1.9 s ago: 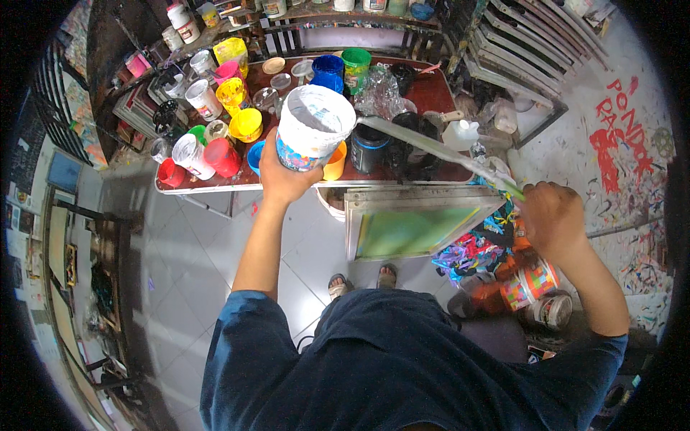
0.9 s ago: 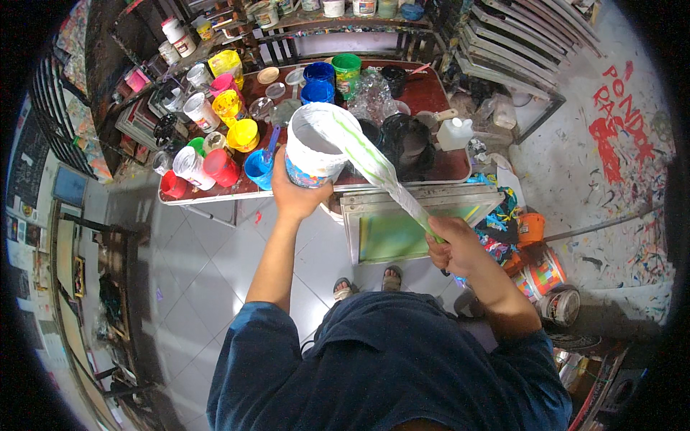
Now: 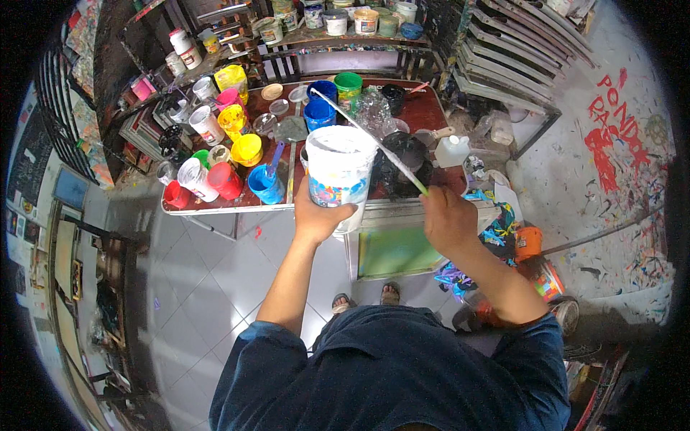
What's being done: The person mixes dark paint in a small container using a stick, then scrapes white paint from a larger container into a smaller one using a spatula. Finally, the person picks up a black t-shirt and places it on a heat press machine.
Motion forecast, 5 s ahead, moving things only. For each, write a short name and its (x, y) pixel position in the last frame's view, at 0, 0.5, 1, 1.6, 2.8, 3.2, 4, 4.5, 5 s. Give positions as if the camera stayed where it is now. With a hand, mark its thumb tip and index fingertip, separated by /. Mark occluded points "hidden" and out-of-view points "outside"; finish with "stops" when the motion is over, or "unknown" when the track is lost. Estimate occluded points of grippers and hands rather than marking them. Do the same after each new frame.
white paint tub with colorful label: (340, 172) (316, 171) (308, 168) (318, 171) (350, 181) (361, 181) (341, 172) (341, 197) (343, 201)
green spatula coated in white paint: (372, 140) (374, 175) (400, 194) (425, 176) (418, 186) (416, 184) (423, 166) (440, 163) (443, 180)
left hand: (352, 207)/(328, 176) (332, 196)/(307, 174) (321, 192)/(294, 171) (306, 182)/(284, 143) (341, 202)/(319, 153) (342, 206)/(334, 153) (334, 207)/(312, 161) (341, 220)/(337, 202) (340, 224)/(338, 208)
right hand: (424, 199)/(434, 199) (425, 238)/(433, 227) (463, 240)/(468, 234) (500, 201)/(506, 199) (477, 210)/(493, 209) (474, 208)/(487, 197) (490, 183)/(492, 208) (508, 206)/(502, 221) (506, 217)/(507, 229)

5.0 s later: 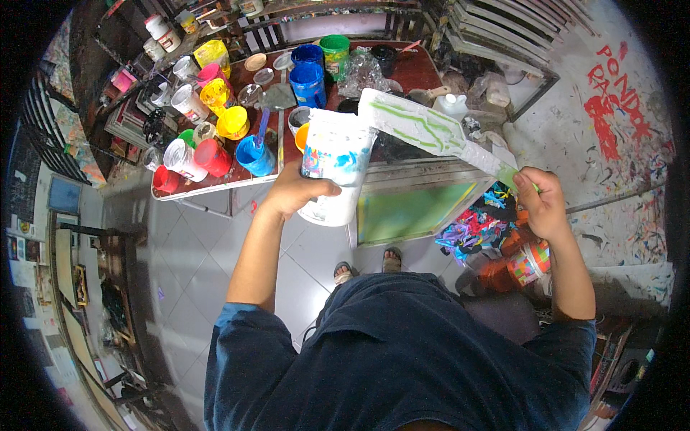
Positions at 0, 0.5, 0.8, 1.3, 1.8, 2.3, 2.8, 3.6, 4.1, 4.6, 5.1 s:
white paint tub with colorful label: (335, 165) (337, 157) (337, 149) (335, 143) (336, 146) (343, 169) (332, 190) (316, 184) (334, 145) (337, 120) (348, 120)
green spatula coated in white paint: (444, 137) (433, 141) (433, 142) (434, 156) (438, 132) (437, 136) (430, 160) (425, 95) (444, 99) (430, 98) (420, 100)
left hand: (334, 190)/(331, 173) (337, 190)/(318, 161) (338, 189)/(306, 154) (330, 180)/(295, 136) (330, 194)/(308, 141) (314, 219)/(323, 150) (285, 215)/(325, 172) (263, 193)/(345, 165) (333, 200)/(314, 133) (353, 170)/(311, 116) (360, 169)/(324, 113)
right hand: (514, 178)/(515, 191) (505, 177)/(506, 192) (509, 186)/(510, 199) (502, 203)/(503, 217) (520, 179)/(519, 172) (533, 145)/(531, 124) (525, 146)/(524, 131) (524, 125)/(523, 150) (536, 138)/(532, 158) (501, 158)/(495, 174) (500, 161)/(499, 141)

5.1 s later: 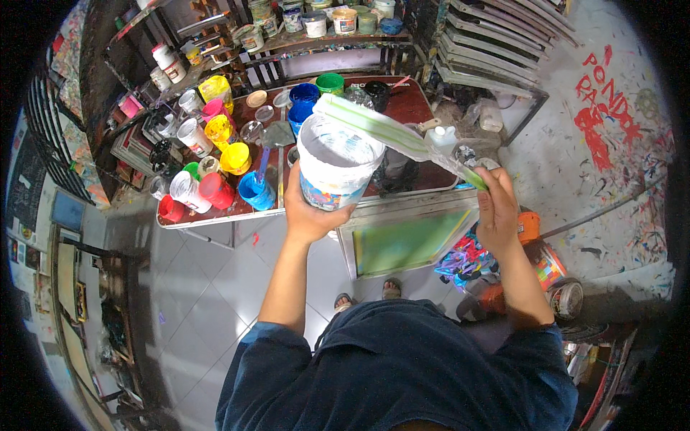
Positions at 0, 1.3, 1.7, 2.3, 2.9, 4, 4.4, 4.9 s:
white paint tub with colorful label: (339, 161) (330, 171) (326, 168) (308, 166) (326, 167) (327, 176) (315, 174) (298, 179)
green spatula coated in white paint: (403, 139) (405, 201) (411, 204) (415, 197) (392, 137) (365, 136) (371, 158) (392, 180)
left hand: (351, 205)/(318, 155) (324, 207)/(299, 165) (318, 205)/(293, 162) (309, 201)/(280, 161) (337, 202)/(317, 168) (336, 219)/(309, 175) (320, 218)/(290, 175) (307, 219)/(276, 177)
right hand: (479, 190)/(478, 171) (491, 238)/(496, 228) (503, 235)/(507, 225) (513, 229)/(512, 211) (461, 172)/(447, 193) (421, 189)/(420, 191) (434, 205)/(433, 203) (455, 221)/(454, 220)

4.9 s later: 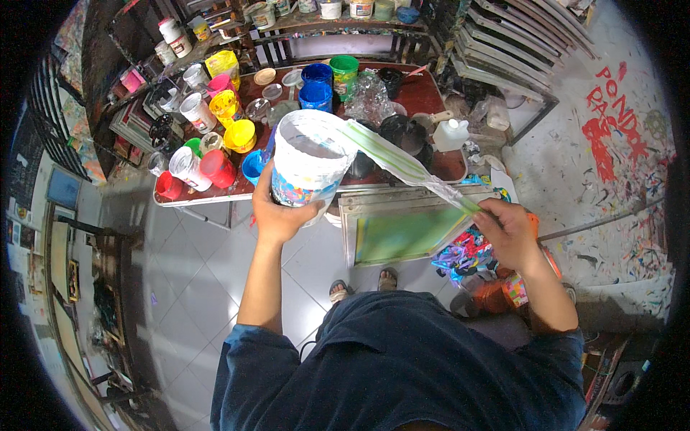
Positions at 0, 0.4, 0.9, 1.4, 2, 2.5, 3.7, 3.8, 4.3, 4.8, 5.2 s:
white paint tub with colorful label: (312, 161) (304, 162) (331, 160) (306, 152) (307, 158) (337, 166) (358, 154) (368, 154) (372, 152) (355, 151) (351, 158)
green spatula coated in white paint: (412, 169) (430, 176) (366, 144) (380, 176) (426, 131) (354, 143) (405, 70) (430, 76) (416, 92) (380, 104) (376, 120)
left hand: (318, 203)/(288, 157) (315, 203)/(286, 159) (341, 199)/(312, 155) (318, 190)/(289, 153) (323, 191)/(300, 158) (348, 200)/(327, 166) (366, 193)/(338, 155) (376, 195)/(344, 154) (370, 195)/(334, 150) (361, 192)/(322, 150) (350, 194)/(312, 154)
right hand: (474, 216)/(472, 215) (499, 229)/(496, 226) (430, 210)/(427, 206) (447, 231)/(448, 229) (486, 206)/(489, 201) (426, 202)/(430, 194) (458, 151)/(456, 166) (459, 150)/(453, 167) (441, 158)/(436, 178) (432, 171)/(438, 190) (431, 179)/(434, 193)

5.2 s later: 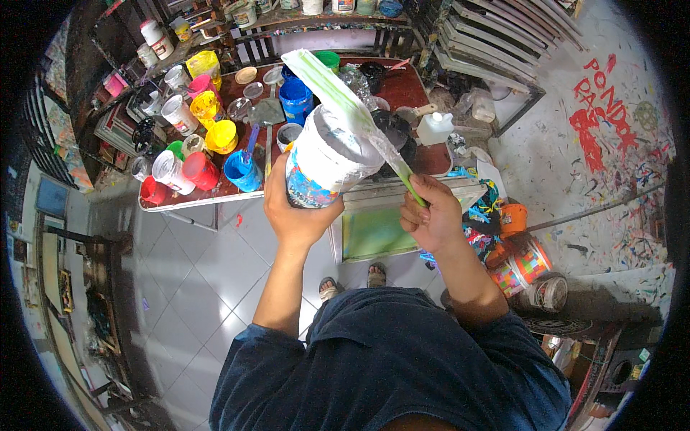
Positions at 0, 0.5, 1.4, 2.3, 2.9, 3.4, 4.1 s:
white paint tub with colorful label: (331, 156) (308, 150) (340, 168) (329, 155) (317, 151) (281, 153) (293, 176)
green spatula coated in white paint: (356, 116) (358, 133) (342, 89) (342, 114) (347, 129) (431, 150) (419, 183)
left hand: (332, 193)/(291, 154) (319, 187)/(274, 155) (353, 214)/(327, 167) (342, 194)/(300, 151) (329, 191)/(285, 154) (269, 190)/(238, 144) (286, 182)/(262, 144)
right hand: (414, 176)/(418, 190) (424, 183)/(424, 198) (435, 166)/(440, 151) (421, 169)/(424, 188) (422, 192)/(423, 208) (523, 189)/(525, 190) (510, 211)/(518, 218)

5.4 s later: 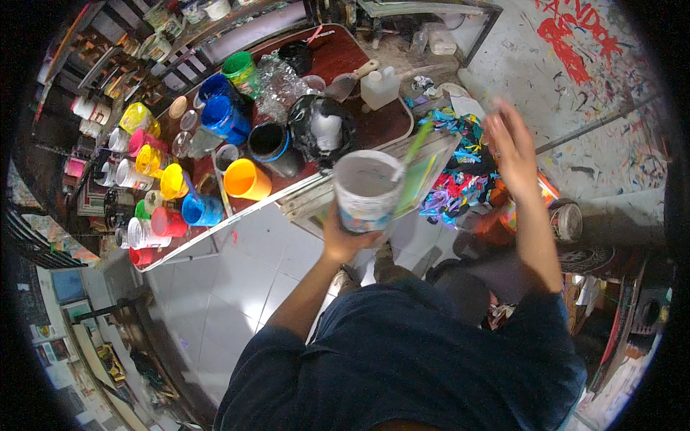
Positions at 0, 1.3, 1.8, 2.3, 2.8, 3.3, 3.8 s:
white paint tub with colorful label: (367, 192) (372, 108) (372, 108) (372, 108) hidden hidden hidden
green spatula coated in white paint: (401, 170) (381, 84) (381, 84) (381, 84) hidden hidden hidden
left hand: (380, 235)/(351, 191) (395, 205)/(363, 184) (310, 343)/(300, 350) (310, 392)/(312, 389) (267, 396)/(275, 394) (201, 371)/(210, 371) (187, 376)/(196, 376)
right hand: (491, 120)/(490, 103) (430, 186)/(431, 188) (327, 236)/(336, 229) (234, 330)/(238, 322) (193, 310)/(196, 303) (121, 322)/(121, 317) (125, 316)/(126, 312)

